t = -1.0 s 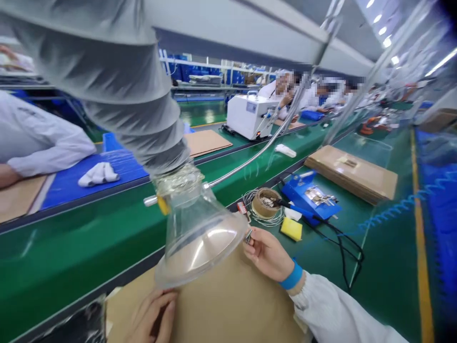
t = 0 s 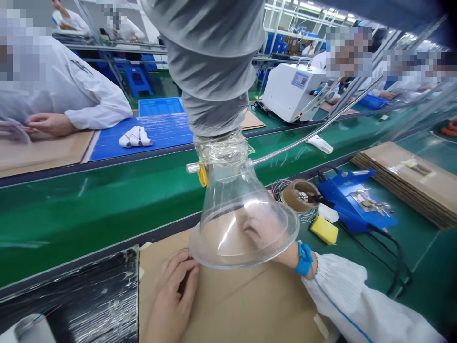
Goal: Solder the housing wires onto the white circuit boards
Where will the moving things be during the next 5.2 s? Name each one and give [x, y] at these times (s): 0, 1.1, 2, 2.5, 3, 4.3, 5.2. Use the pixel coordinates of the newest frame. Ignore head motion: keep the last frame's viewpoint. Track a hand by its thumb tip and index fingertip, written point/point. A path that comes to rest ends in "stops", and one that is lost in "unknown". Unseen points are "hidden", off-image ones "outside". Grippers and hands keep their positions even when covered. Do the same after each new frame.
small circuit board: hidden [226, 292] [227, 291] [226, 290] [225, 280] [221, 283] [222, 282]
left hand: [194, 269]/[200, 263] [219, 291]/[228, 286] [221, 291]/[230, 285] [221, 291]/[229, 284] [218, 286]/[223, 282] [218, 286]/[220, 287] [220, 286]/[220, 287]
right hand: [244, 233]/[243, 240] [228, 294]/[223, 294] [226, 299]/[222, 292] [226, 298]/[224, 292] [228, 281]/[228, 281] [224, 288]/[227, 292] [222, 292]/[227, 293]

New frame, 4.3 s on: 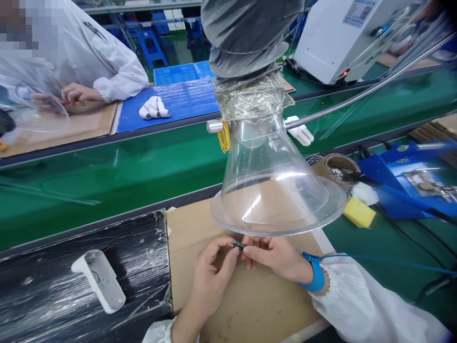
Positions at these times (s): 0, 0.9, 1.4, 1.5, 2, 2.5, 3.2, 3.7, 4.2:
right hand: [241, 250]/[244, 254] [239, 253]/[243, 255] [238, 255]/[244, 255] [238, 255]/[246, 256] [240, 256]/[243, 257] [240, 255]/[239, 259] [239, 253]/[240, 262] [241, 254]/[243, 264] [242, 255]/[249, 262]

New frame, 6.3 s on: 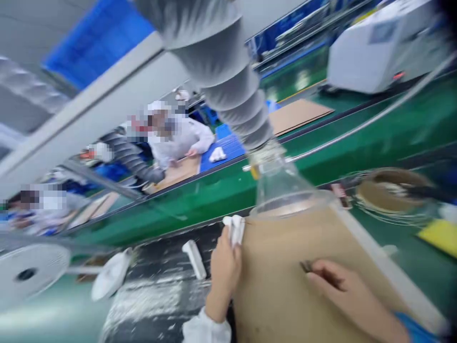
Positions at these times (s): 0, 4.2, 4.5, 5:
small circuit board: [306, 267] [282, 255] stops
pair of white plastic housings: [234, 229] [204, 251] stops
left hand: [228, 253]/[222, 235] [283, 254]/[285, 259] [284, 252]/[287, 256] [285, 251]/[289, 255]
right hand: [303, 276]/[312, 287] [285, 264]/[291, 273] [285, 259]/[292, 268] [285, 258]/[294, 270]

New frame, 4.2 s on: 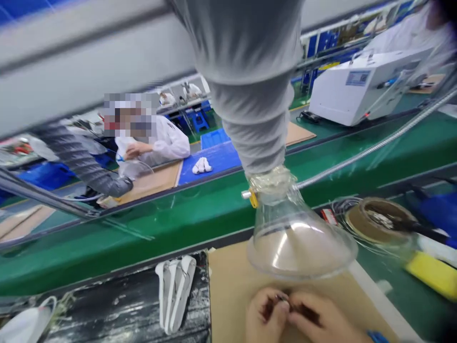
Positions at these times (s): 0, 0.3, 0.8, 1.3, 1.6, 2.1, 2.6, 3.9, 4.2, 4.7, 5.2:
right hand: [287, 311]/[294, 323] [289, 306]/[298, 318] [289, 304]/[299, 320] [290, 305]/[293, 318] [289, 305]/[294, 316] [291, 303]/[289, 315] [292, 304]/[290, 317] [291, 306]/[288, 315] [292, 307]/[288, 314] [291, 306]/[291, 318] [291, 307]/[295, 319]

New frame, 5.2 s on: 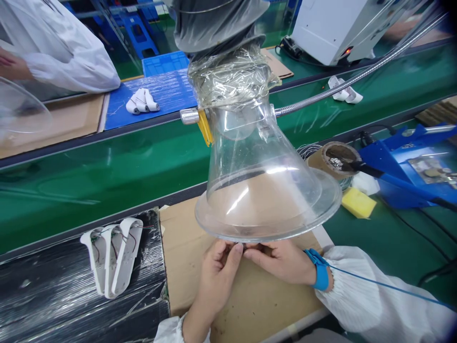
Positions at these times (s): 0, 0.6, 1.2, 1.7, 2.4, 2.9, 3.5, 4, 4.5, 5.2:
left hand: [241, 244]/[247, 249] [241, 243]/[248, 242] [241, 243]/[248, 239] [240, 242]/[247, 239] [241, 241]/[246, 241] [241, 242]/[246, 243] [242, 242]/[244, 247] [244, 242]/[245, 243] [245, 243]/[247, 247] [245, 243]/[245, 248]

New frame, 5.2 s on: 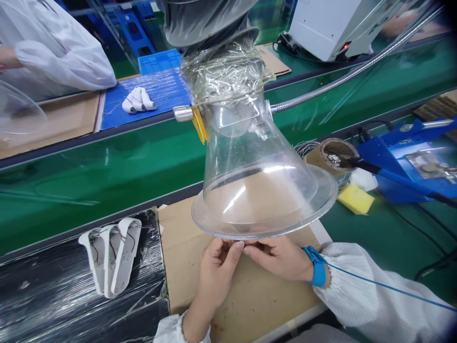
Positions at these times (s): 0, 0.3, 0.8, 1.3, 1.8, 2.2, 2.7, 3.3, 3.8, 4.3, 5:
left hand: [243, 241]/[243, 246] [243, 242]/[242, 248] [236, 242]/[241, 243] [235, 242]/[240, 246] [232, 241]/[240, 248] [233, 242]/[239, 247] stops
right hand: [242, 249]/[242, 258] [243, 249]/[244, 257] [246, 247]/[246, 257] [245, 247]/[246, 258] [247, 244]/[248, 257] [247, 243]/[245, 256] [247, 246]/[247, 257] [246, 248]/[246, 257] [247, 250]/[253, 258] [246, 249]/[249, 255] [243, 248]/[253, 254]

